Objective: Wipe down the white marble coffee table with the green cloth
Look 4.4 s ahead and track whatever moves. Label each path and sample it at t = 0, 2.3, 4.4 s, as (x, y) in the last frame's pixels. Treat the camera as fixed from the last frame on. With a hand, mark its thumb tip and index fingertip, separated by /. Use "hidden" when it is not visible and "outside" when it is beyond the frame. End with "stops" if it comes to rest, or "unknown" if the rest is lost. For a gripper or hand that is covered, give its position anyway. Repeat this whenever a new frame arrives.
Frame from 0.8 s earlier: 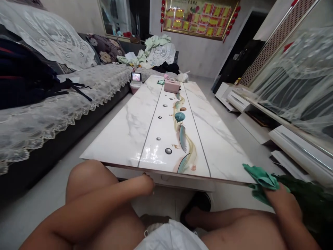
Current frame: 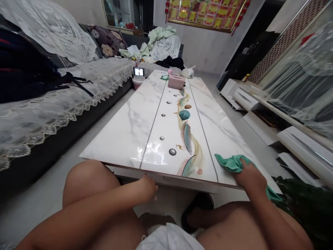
green cloth: (236, 165) hidden (181, 138)
left hand: (155, 200)/(153, 191) (151, 190)/(150, 182) (149, 213)/(152, 209)

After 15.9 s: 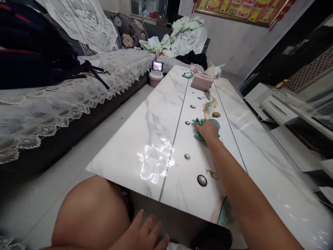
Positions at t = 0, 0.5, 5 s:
green cloth: (202, 128) (183, 170) (206, 126)
left hand: outside/(168, 236) outside/(170, 242) unknown
right hand: (197, 124)/(203, 123) (174, 174)/(174, 163) (202, 126)/(207, 124)

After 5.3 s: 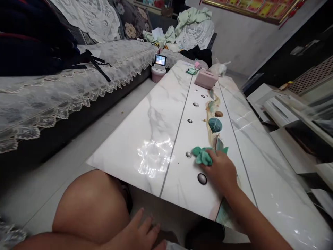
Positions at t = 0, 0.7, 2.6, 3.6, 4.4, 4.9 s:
green cloth: (206, 156) (219, 175) (225, 140) (234, 214) (225, 141) (242, 135)
left hand: outside/(165, 242) outside/(166, 228) unknown
right hand: (203, 159)/(205, 153) (217, 176)/(218, 170) (223, 138)/(224, 137) (228, 220)/(224, 200) (223, 143)/(224, 137) (238, 129)/(245, 132)

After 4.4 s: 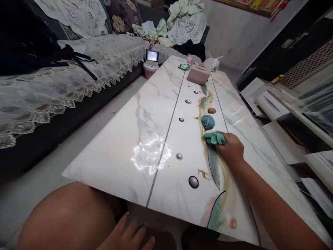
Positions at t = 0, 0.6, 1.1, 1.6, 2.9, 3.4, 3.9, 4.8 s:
green cloth: (216, 139) (234, 131) (232, 168) (250, 208) (252, 133) (257, 136) (270, 158) (296, 231)
right hand: (215, 141)/(216, 134) (230, 125)/(237, 127) (229, 169)/(229, 161) (248, 213)/(248, 200) (246, 129)/(252, 128) (254, 133)/(265, 134) (265, 154)/(274, 153) (288, 226)/(291, 215)

